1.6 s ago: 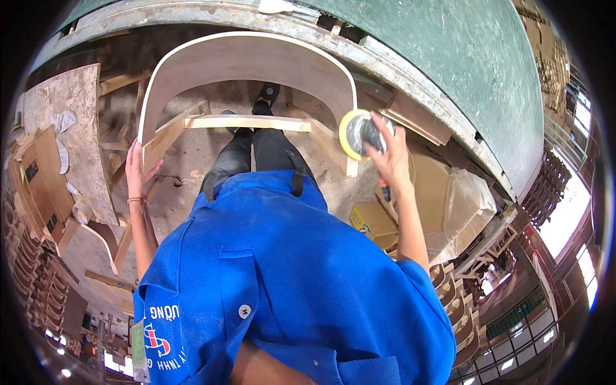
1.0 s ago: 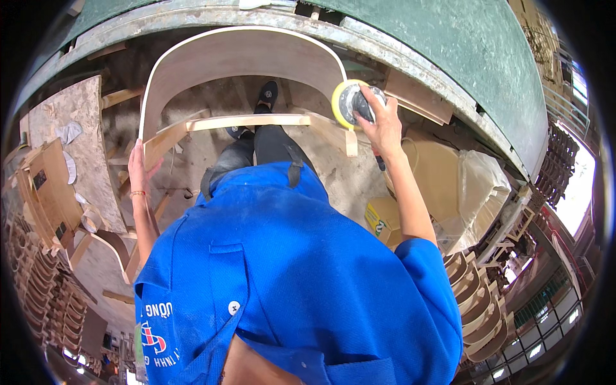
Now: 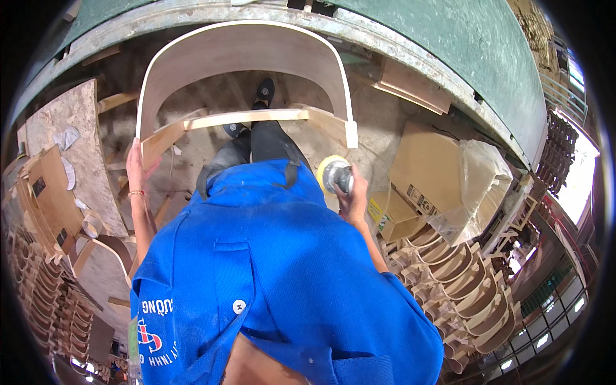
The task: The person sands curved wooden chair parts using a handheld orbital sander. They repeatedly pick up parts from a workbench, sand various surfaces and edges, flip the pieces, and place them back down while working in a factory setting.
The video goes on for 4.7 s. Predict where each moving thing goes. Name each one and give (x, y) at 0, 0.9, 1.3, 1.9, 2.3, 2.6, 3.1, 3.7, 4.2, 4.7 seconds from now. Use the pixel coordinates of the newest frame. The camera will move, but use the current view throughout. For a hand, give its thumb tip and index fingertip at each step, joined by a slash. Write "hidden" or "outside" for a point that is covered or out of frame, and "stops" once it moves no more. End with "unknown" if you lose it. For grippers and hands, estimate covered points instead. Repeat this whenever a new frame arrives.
curved wooden chair frame: (246, 48) (239, 49) (237, 53) (229, 64) (236, 50) stops
orbital sander with yellow pad: (336, 176) (360, 143) (367, 111) outside outside stops
metal chisel with taped handle: hidden hidden outside outside outside (135, 20) (136, 19) (339, 59) (347, 76) (353, 77)
long pale wooden stick: hidden hidden outside outside outside outside outside (475, 140) (472, 176) (466, 158)
left hand: (134, 138)/(143, 139) (137, 140)/(141, 138) (140, 142)/(142, 138) (139, 139)/(139, 140) (143, 36)/(148, 31) (143, 26)/(155, 21) (147, 31)/(162, 18) (344, 92)/(347, 88) (346, 104)/(351, 101) (348, 107)/(351, 103)
right hand: (338, 186)/(354, 163) (364, 150)/(375, 119) (367, 122)/(376, 93) outside outside (149, 6)/(156, 2) outside (466, 145)/(470, 124) (458, 185)/(464, 165) (434, 186)/(460, 154)

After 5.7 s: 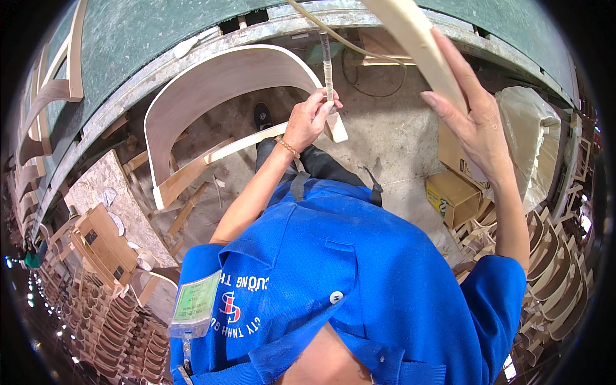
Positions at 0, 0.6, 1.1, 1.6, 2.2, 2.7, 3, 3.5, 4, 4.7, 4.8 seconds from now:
metal chisel with taped handle: (327, 71) (316, 113) (346, 135) (210, 124) (121, 198) (126, 164) (125, 165) stops
long pale wooden stick: (435, 65) (468, 84) (439, 88) (282, 83) (179, 58) (159, 83) (164, 99) (185, 133) (171, 147) (112, 173) (108, 157)
left hand: (330, 102)/(336, 96) (313, 148)/(318, 141) (326, 159)/(333, 150) (232, 136)/(236, 131) (133, 197)/(138, 189) (146, 177)/(153, 167) stops
right hand: (426, 105)/(427, 45) (457, 118)/(476, 68) (433, 123)/(449, 79) (307, 114)/(310, 72) (180, 72)/(190, 39) (170, 98)/(177, 58) (175, 112)/(184, 71) (200, 148)/(212, 102) (190, 163)/(195, 115) (120, 177)/(109, 146) (116, 165)/(107, 135)

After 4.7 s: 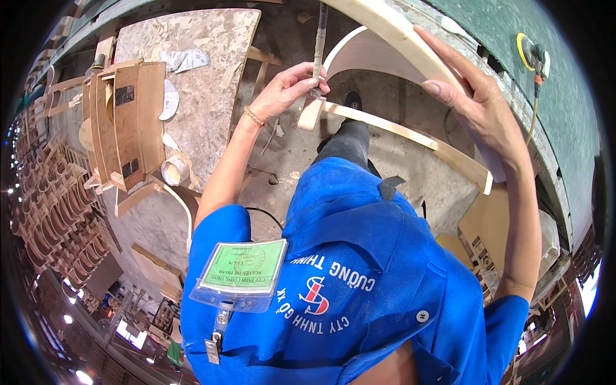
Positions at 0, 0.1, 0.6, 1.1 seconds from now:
long pale wooden stick: (428, 60) (441, 42) (429, 62) (487, 86)
left hand: (317, 79)/(326, 76) (316, 80)/(326, 77) (318, 82)/(327, 80) (302, 92)/(311, 88)
right hand: (430, 76)/(428, 27) (444, 63)/(440, 21) (430, 84)/(419, 29) (486, 113)/(493, 70)

